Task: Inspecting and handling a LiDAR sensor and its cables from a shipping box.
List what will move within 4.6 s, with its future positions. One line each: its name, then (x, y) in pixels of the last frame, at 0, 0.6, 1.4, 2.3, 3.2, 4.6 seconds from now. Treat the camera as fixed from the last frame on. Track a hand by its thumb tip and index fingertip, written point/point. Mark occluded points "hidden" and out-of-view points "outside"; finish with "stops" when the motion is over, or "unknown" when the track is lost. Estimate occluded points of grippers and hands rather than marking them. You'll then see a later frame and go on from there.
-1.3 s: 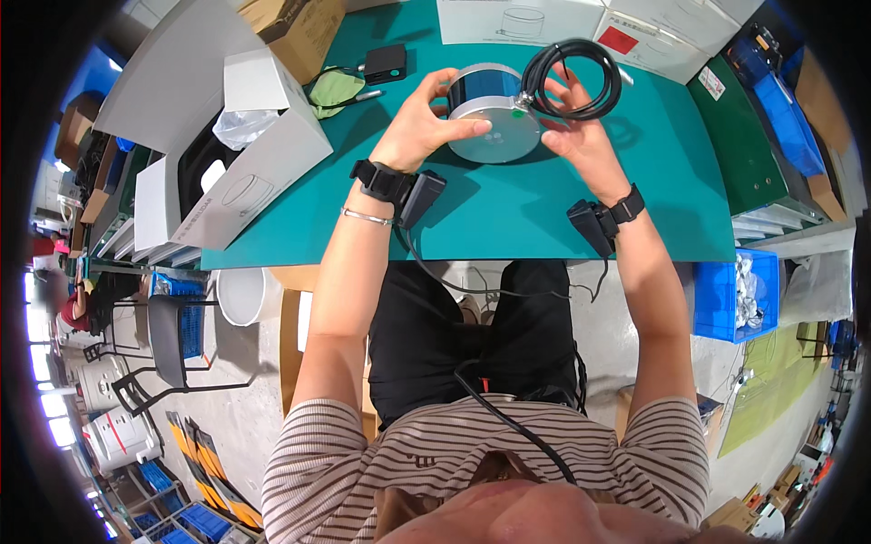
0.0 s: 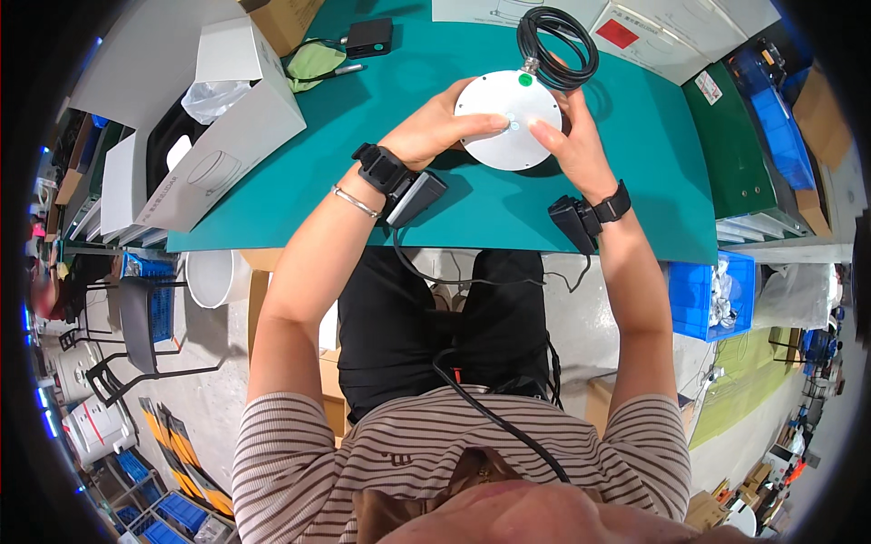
cylindrical LiDAR sensor: (508, 121) (514, 116) (508, 121) (536, 106) (506, 121) (489, 131)
coiled black sensor cable: (558, 48) (547, 45) (542, 39) (439, 40) (387, 109) (373, 127)
left hand: (507, 120)/(493, 87) (471, 69)/(494, 83) (511, 130)/(485, 84) (466, 74)/(473, 48) (446, 61)/(453, 68) (447, 65)/(454, 67)
right hand: (526, 125)/(553, 60) (539, 116)/(554, 67) (525, 128)/(556, 56) (526, 136)/(554, 59) (513, 173)/(503, 97) (495, 168)/(469, 85)

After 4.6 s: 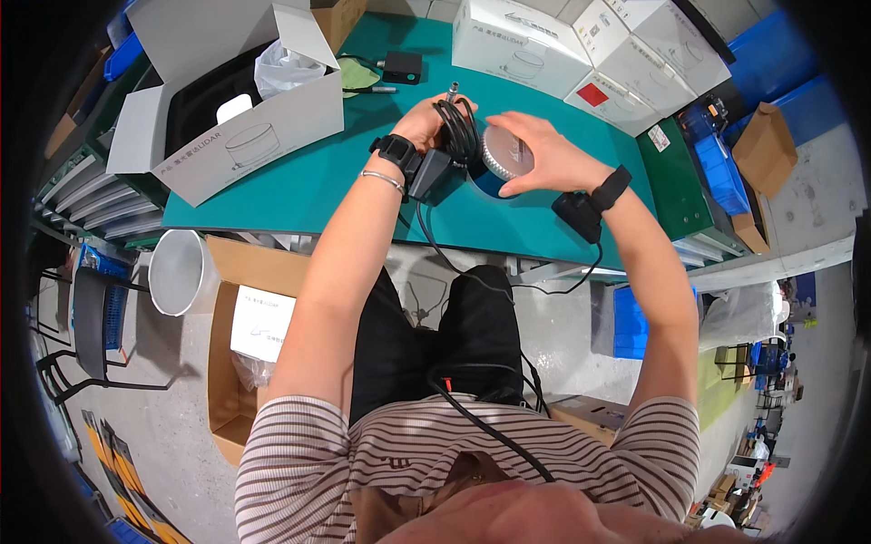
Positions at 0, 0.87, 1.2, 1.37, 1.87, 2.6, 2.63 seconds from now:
cylindrical LiDAR sensor: (501, 159) (523, 160) (526, 159) (524, 160) (513, 165) stops
coiled black sensor cable: (457, 131) (482, 111) stops
right hand: (503, 188)/(490, 122) (505, 161)/(549, 134) (531, 181)/(540, 124) (536, 184)/(534, 122) (508, 181)/(540, 137) (513, 189)/(506, 124) (511, 188)/(504, 124)

